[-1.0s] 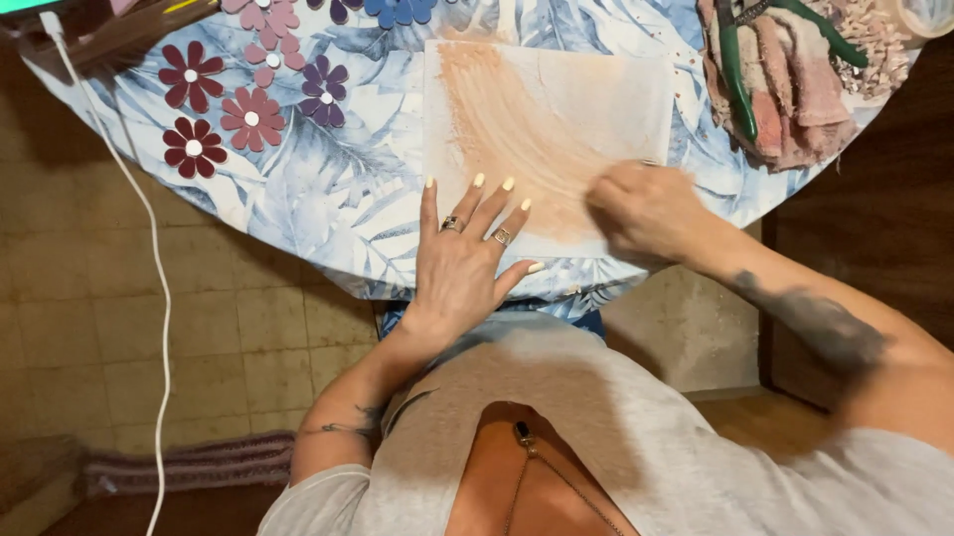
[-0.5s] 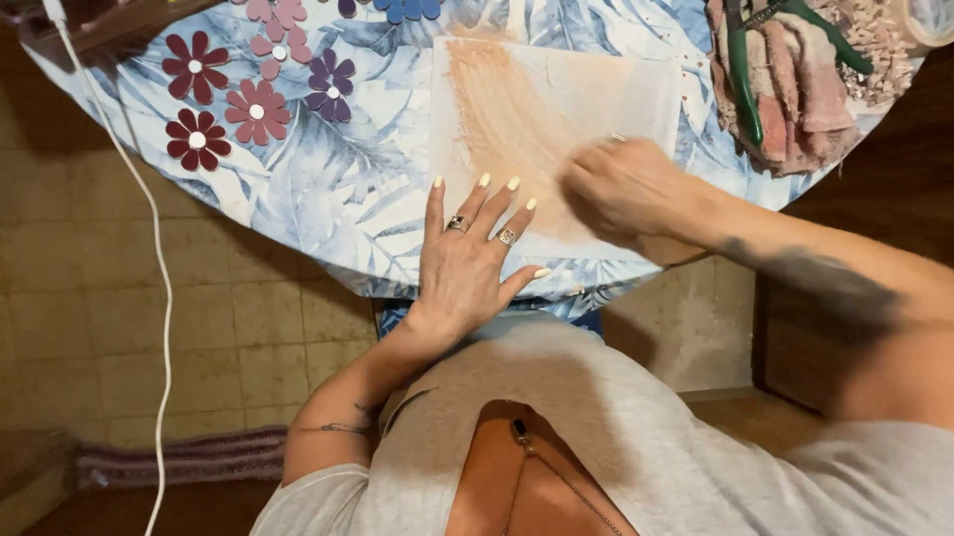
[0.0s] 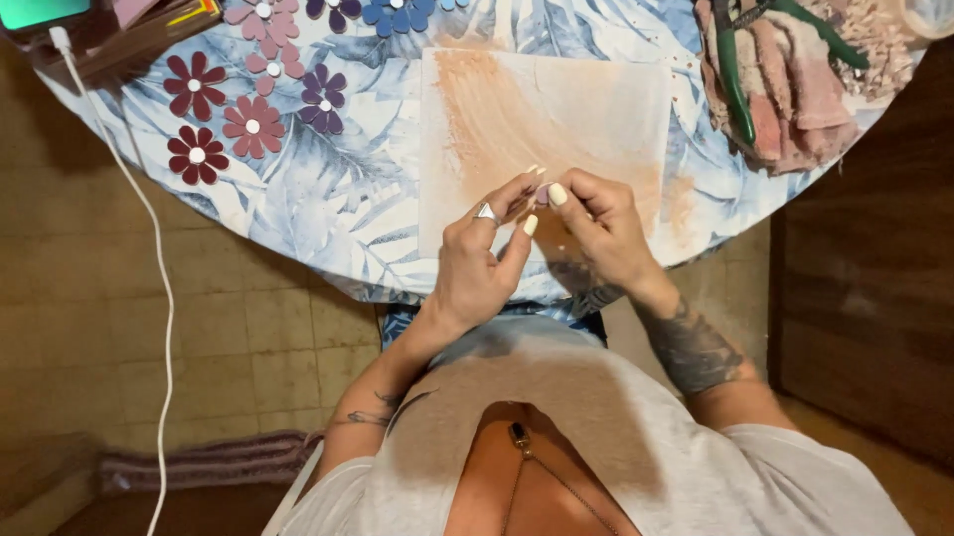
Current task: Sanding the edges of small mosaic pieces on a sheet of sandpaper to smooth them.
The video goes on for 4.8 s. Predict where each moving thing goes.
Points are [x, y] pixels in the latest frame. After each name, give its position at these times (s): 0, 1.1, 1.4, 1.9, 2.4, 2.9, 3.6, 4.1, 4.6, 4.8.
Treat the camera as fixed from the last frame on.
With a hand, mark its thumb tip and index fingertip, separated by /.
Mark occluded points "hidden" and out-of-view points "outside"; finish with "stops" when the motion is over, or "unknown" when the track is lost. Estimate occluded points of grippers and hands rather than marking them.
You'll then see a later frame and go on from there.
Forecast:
left hand: [529, 223]/[533, 174] [529, 261]/[531, 216] [531, 262]/[528, 215] [535, 231]/[534, 176] [529, 212]/[545, 175] [528, 232]/[533, 199] [548, 225]/[539, 170] [545, 210]/[551, 182] [544, 215]/[550, 192] [542, 219]/[552, 181]
right hand: [548, 190]/[547, 217] [509, 151]/[521, 157] [511, 148]/[522, 147] [564, 192]/[564, 204] [547, 188]/[549, 213] [535, 134]/[553, 140] [547, 199]/[550, 219] [531, 198]/[537, 210] [551, 187]/[538, 216] [547, 192]/[543, 228]

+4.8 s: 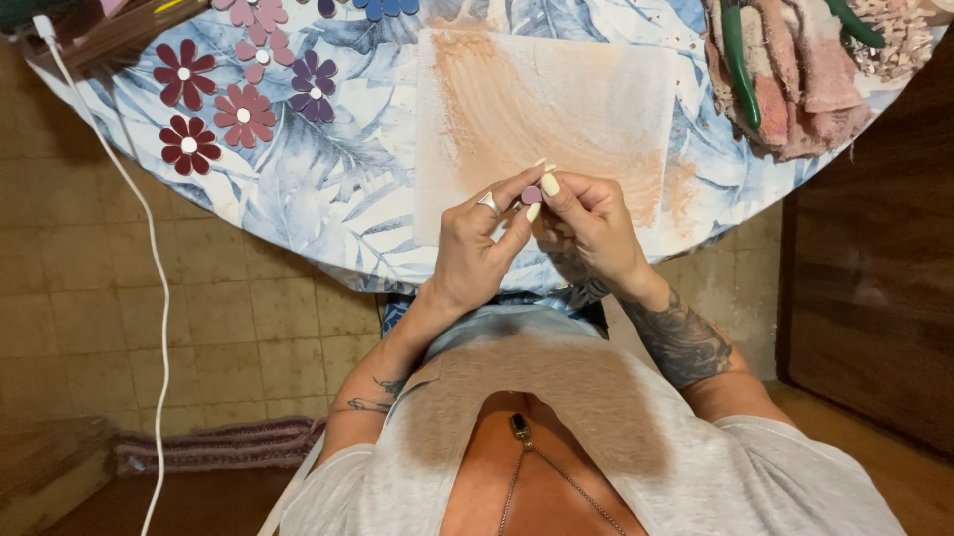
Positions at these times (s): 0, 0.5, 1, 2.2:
left hand: [533, 207]/[543, 169] [530, 220]/[546, 163] [524, 225]/[542, 164] [504, 241]/[494, 205]
right hand: [538, 179]/[534, 217] [537, 192]/[535, 224] [531, 205]/[533, 234] [644, 197]/[639, 188]

